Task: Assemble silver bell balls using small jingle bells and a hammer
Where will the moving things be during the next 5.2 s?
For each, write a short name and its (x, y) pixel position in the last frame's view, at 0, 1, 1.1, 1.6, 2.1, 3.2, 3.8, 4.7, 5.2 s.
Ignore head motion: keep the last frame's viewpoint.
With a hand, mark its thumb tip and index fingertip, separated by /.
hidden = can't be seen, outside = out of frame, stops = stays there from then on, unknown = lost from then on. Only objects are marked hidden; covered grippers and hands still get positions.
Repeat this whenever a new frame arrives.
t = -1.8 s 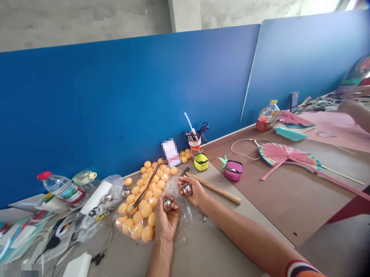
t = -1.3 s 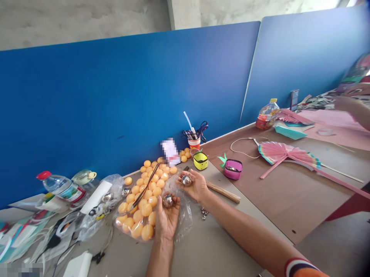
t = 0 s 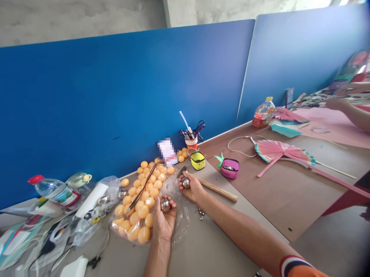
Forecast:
left hand: (161, 195)/(164, 197) (163, 195)/(163, 198) (163, 195)/(164, 199) (169, 195)/(167, 199) (164, 195)/(167, 195) (163, 193)/(165, 199) (169, 195)/(166, 200) (163, 197)/(165, 191) (164, 197)/(165, 197)
right hand: (183, 171)/(182, 176) (183, 172)/(184, 177) (182, 172)/(184, 177) (179, 173)/(181, 178) (184, 170)/(183, 176) (181, 170)/(183, 177) (177, 174)/(180, 181) (179, 179)/(178, 175) (180, 179)/(180, 176)

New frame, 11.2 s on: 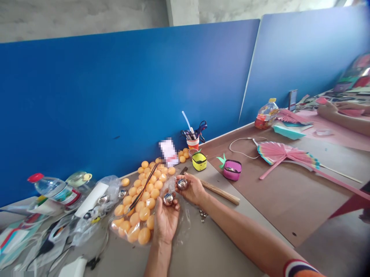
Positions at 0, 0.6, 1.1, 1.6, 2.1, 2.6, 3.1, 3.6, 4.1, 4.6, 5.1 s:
silver bell ball: (182, 184) (181, 183) (180, 183) (180, 183) (183, 186) (184, 188) (183, 190) (178, 197) hidden hidden hidden
left hand: (164, 195)/(167, 192) (170, 197)/(169, 193) (170, 197)/(169, 192) (167, 198)/(166, 189) (167, 198)/(166, 194) (162, 195)/(165, 199) (166, 193)/(166, 199) (162, 194)/(165, 198) (165, 196)/(168, 198) stops
right hand: (183, 174)/(179, 177) (182, 179)/(180, 176) (180, 180)/(179, 177) (182, 177)/(179, 175) (179, 180)/(179, 179) (179, 172)/(181, 183) (177, 176)/(180, 185) (166, 202)/(172, 203) (168, 203)/(172, 202) stops

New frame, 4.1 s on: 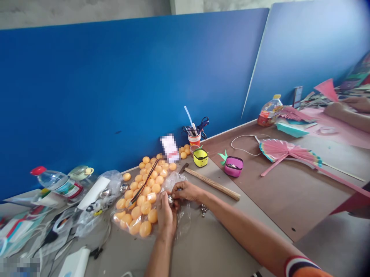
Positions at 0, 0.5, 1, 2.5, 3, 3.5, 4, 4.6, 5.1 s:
silver bell ball: hidden hidden hidden hidden (181, 178) (185, 180) (186, 183) (182, 183) (177, 188)

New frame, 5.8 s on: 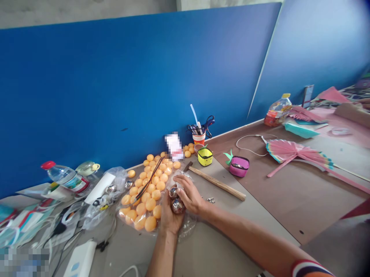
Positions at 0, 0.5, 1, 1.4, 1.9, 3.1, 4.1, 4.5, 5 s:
large silver bell ball: (177, 205) (176, 200) (174, 200) (173, 199) (174, 193) (174, 192) (174, 199) (174, 193) (174, 195)
silver bell ball: (173, 192) (169, 191) (189, 182) (187, 185) (185, 180) (186, 182) (186, 185) (186, 180) (186, 180)
left hand: (170, 189)/(173, 187) (168, 189)/(168, 181) unknown
right hand: (177, 188)/(171, 180) (171, 207)/(165, 187) (186, 172)/(187, 179) (181, 173)/(183, 182) (183, 174)/(183, 177) (183, 174)/(183, 176) (179, 172)/(181, 182) (184, 174)/(182, 175) (184, 175)/(183, 175)

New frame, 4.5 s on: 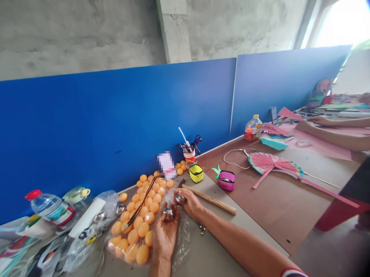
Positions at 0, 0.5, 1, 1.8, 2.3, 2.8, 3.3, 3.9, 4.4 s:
large silver bell ball: (168, 213) (169, 216) (169, 215) (169, 219) (169, 221) (168, 221) (168, 216) (165, 215) (168, 216)
left hand: (166, 211)/(164, 203) (168, 209)/(169, 210) (168, 208)/(167, 209) unknown
right hand: (178, 192)/(176, 193) (177, 193)/(177, 193) (176, 196)/(177, 194) (176, 198)/(173, 191) (177, 191)/(176, 193) (173, 191)/(176, 199) (177, 191)/(176, 195) (178, 188)/(177, 192) (172, 192)/(176, 201)

